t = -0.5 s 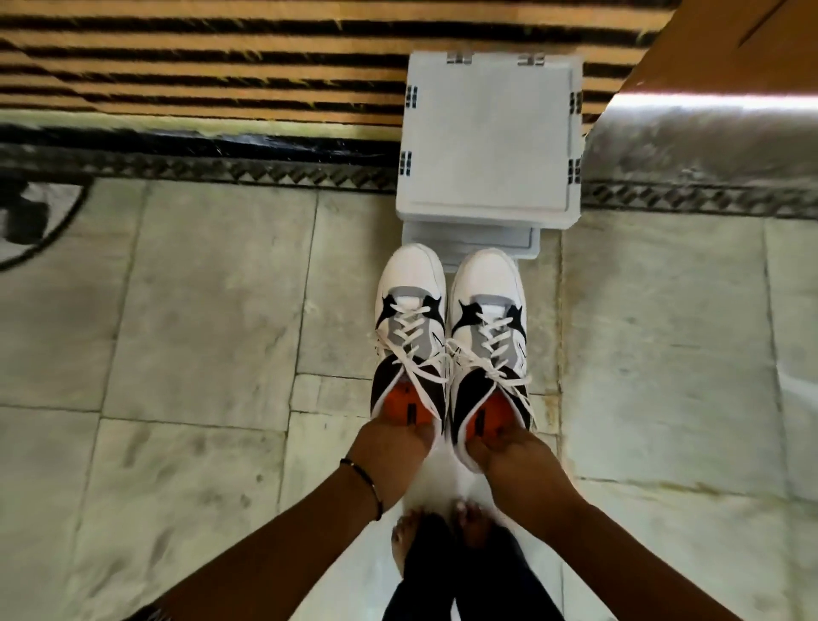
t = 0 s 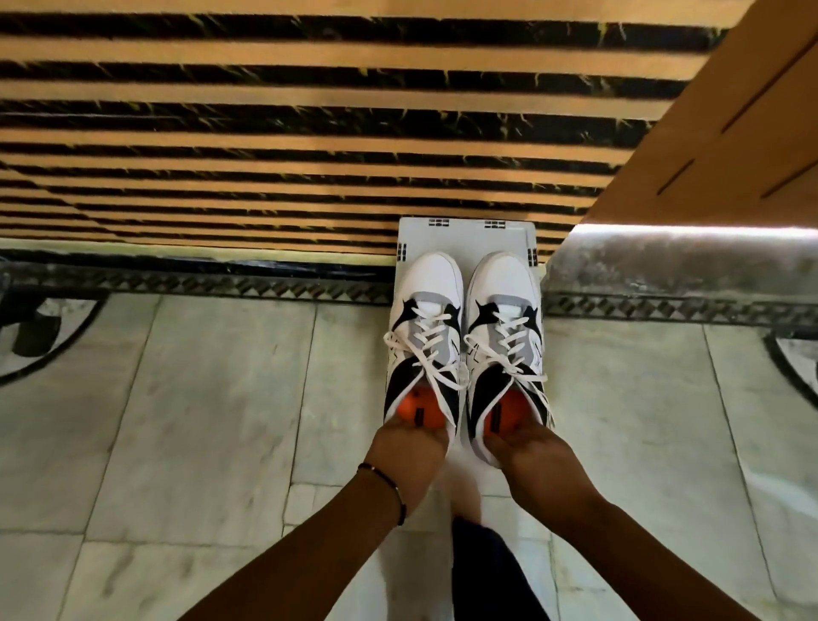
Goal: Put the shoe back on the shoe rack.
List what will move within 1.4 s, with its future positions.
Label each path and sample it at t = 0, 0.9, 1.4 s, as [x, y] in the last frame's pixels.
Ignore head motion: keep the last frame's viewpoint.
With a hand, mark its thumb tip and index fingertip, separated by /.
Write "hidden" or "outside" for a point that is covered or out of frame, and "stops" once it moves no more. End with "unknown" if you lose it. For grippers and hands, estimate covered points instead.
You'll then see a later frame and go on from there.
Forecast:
white and black sneaker: [426, 343] [441, 257] [442, 262]
white and black sneaker: [505, 348] [500, 268] [501, 269]
left hand: [402, 507]/[414, 475] [454, 320]/[456, 302] [449, 338]/[452, 318]
right hand: [524, 502]/[496, 470] [504, 350]/[487, 331] [495, 349]/[487, 328]

